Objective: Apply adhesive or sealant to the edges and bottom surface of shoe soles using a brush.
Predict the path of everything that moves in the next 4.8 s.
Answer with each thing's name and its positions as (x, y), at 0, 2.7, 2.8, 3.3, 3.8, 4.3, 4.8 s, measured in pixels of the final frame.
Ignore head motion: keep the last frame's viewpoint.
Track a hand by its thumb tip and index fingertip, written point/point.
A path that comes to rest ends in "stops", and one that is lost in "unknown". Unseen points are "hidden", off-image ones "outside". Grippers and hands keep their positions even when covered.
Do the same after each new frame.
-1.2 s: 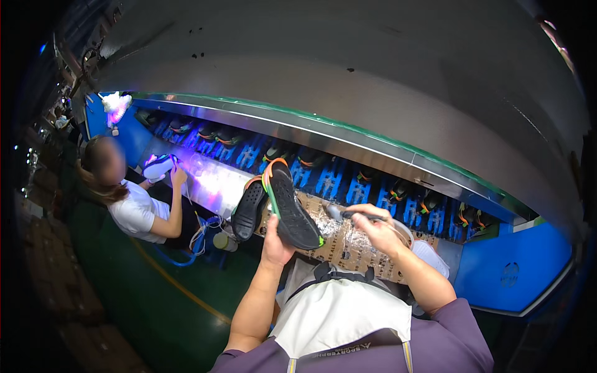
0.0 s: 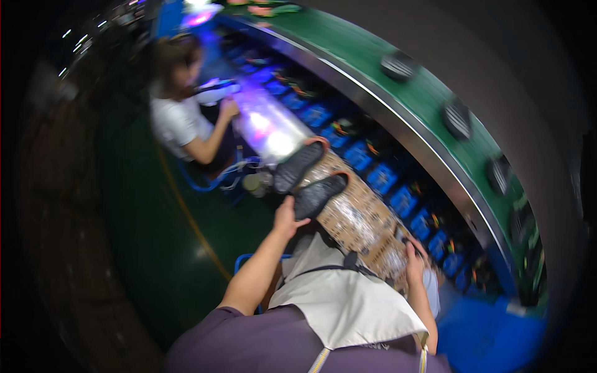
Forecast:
glue brush with feed tube: (407, 242) (394, 236) (398, 239) (398, 240) (394, 239) stops
black sole with orange heel: (299, 165) (299, 165) (299, 165) (299, 165) (299, 165) (300, 159) (320, 117)
right hand: (409, 245)/(407, 240) (405, 238)/(400, 235) (407, 238)/(402, 235) (408, 236)/(401, 235) (401, 239)/(396, 236) stops

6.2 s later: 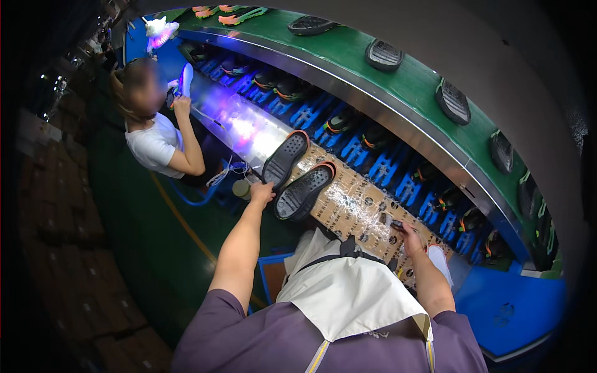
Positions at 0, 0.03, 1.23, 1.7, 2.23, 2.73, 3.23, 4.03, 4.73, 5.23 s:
glue brush with feed tube: (396, 224) (396, 223) (396, 219) (395, 221) (397, 219) hidden hidden hidden (415, 219) (415, 219)
black sole with orange heel: (285, 159) (285, 159) (276, 152) (263, 50) hidden hidden hidden hidden hidden hidden
black sole with orange heel: hidden hidden hidden hidden hidden hidden (263, 101) (309, 178) (299, 179) (301, 179)
left hand: (271, 181)/(269, 184) (270, 182)/(268, 184) (249, 157)/(253, 162) (224, 62)/(241, 64) (252, 29)/(247, 28) (234, 48)/(229, 49) (255, 114)/(251, 113) (293, 186)/(293, 180) (279, 179)/(277, 170) (278, 187)/(271, 183)
right hand: (404, 223)/(398, 221) (404, 223)/(398, 220) (405, 221)/(399, 219) (404, 222)/(398, 220) (404, 225)/(399, 222) (400, 223)/(394, 221) (409, 229)/(395, 231) (418, 268)/(417, 263) (476, 248)/(493, 243) (474, 227)/(480, 212)

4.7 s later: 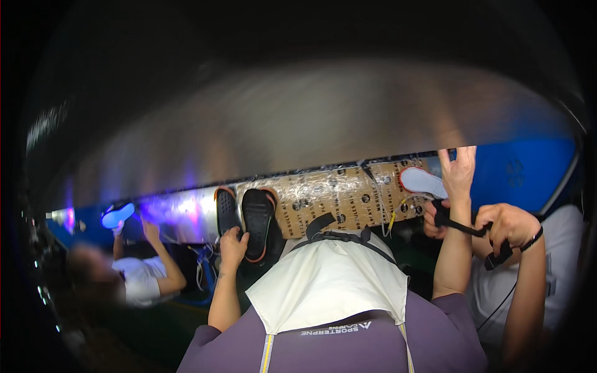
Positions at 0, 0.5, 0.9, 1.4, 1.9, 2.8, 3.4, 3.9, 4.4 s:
glue brush with feed tube: (369, 173) (369, 173) (369, 173) (369, 173) (369, 173) (340, 204) (338, 201) (342, 211) (336, 192)
black sole with orange heel: (257, 224) (254, 225) (244, 226) (245, 228) (251, 226) (242, 233) stops
left hand: (246, 234)/(238, 230) (251, 241)/(244, 242) (248, 239)/(249, 248) (256, 245)/(256, 253) (252, 240)/(248, 241) (342, 203)/(349, 209) (245, 245)/(241, 238) (223, 211)/(219, 213) (224, 191)/(241, 185)
right hand: (438, 147)/(450, 129) (419, 137)/(412, 122) (380, 171)/(371, 164) (355, 175)/(352, 190) (375, 181)/(382, 185) (358, 204)/(359, 206) (352, 206)/(352, 207) (357, 216)/(356, 213) (349, 200)/(345, 191)

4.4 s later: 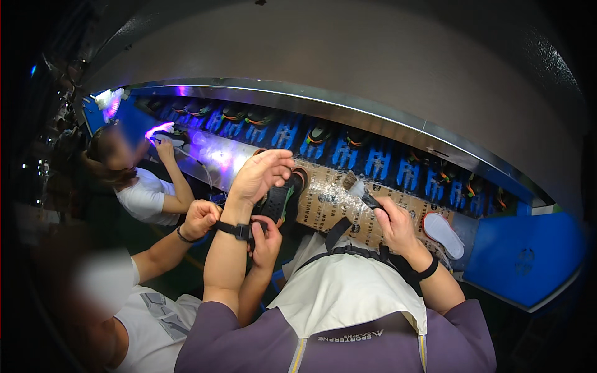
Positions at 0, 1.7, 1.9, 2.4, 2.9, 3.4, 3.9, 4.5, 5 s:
glue brush with feed tube: (368, 199) (345, 201) (333, 215) (364, 182) (346, 133) (360, 136) (339, 133) (345, 154) (365, 179)
left hand: (271, 153)/(286, 155) (355, 194)/(357, 193) (353, 194)/(354, 192) (365, 198)/(375, 189) (358, 132)/(359, 143) (365, 145)/(353, 145) (355, 141)/(346, 147) (350, 145)/(357, 156) (310, 200)/(309, 198)
right hand: (374, 212)/(373, 203) (340, 222)/(337, 200) (325, 245)/(318, 213) (356, 196)/(359, 166) (345, 195)/(342, 187) (307, 214)/(315, 209) (302, 236)/(307, 233) (360, 177)/(346, 160) (377, 188)/(370, 176)

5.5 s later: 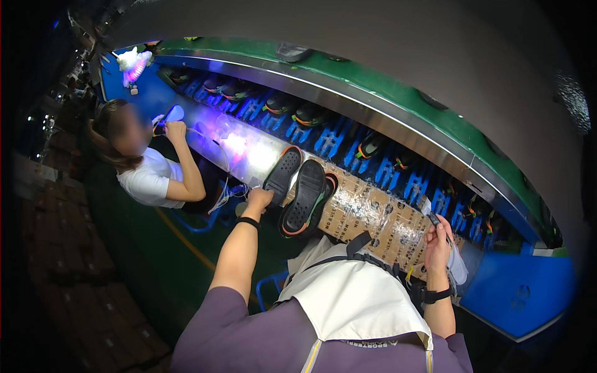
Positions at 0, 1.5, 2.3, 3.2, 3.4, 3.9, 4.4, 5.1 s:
glue brush with feed tube: (433, 217) (425, 211) (427, 211) (431, 216) (431, 217) (426, 222) (416, 200) (412, 201)
black sole with orange heel: (283, 174) (322, 209) (306, 177) hidden hidden hidden hidden hidden
left hand: (269, 193)/(263, 194) (284, 188)/(292, 186) (256, 187)/(268, 181) (255, 55)/(240, 39) (238, 46)/(225, 36) (219, 56)/(210, 53) (203, 56)/(198, 54) (348, 228)/(347, 224)
right hand: (441, 225)/(437, 216) (433, 217)/(429, 207) (436, 216)/(433, 208) (437, 223)/(435, 214) (439, 225)/(438, 216) (435, 227)/(435, 219) (424, 207)/(421, 199) (419, 208)/(414, 198)

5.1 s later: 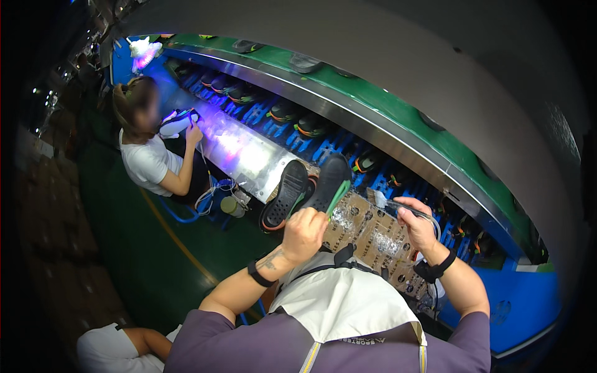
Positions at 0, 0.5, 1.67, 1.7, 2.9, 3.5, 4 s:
glue brush with feed tube: (392, 204) (391, 216) (373, 186) (374, 184) (363, 182) (359, 212) (352, 224)
black sole with orange heel: (328, 189) (333, 207) (345, 198) (347, 200) (350, 202) (333, 174) (309, 153)
left hand: (326, 223)/(325, 219) (332, 218)/(325, 201) (312, 173)/(348, 174) (315, 174)/(351, 176) (317, 173)/(351, 172) (299, 152)/(344, 148) (273, 134)/(334, 134)
right hand: (398, 210)/(395, 201) (396, 219)/(394, 213) (375, 190)/(372, 184) (375, 188)/(372, 182) (367, 195)/(367, 178) (358, 218)/(354, 202) (354, 231)/(350, 214)

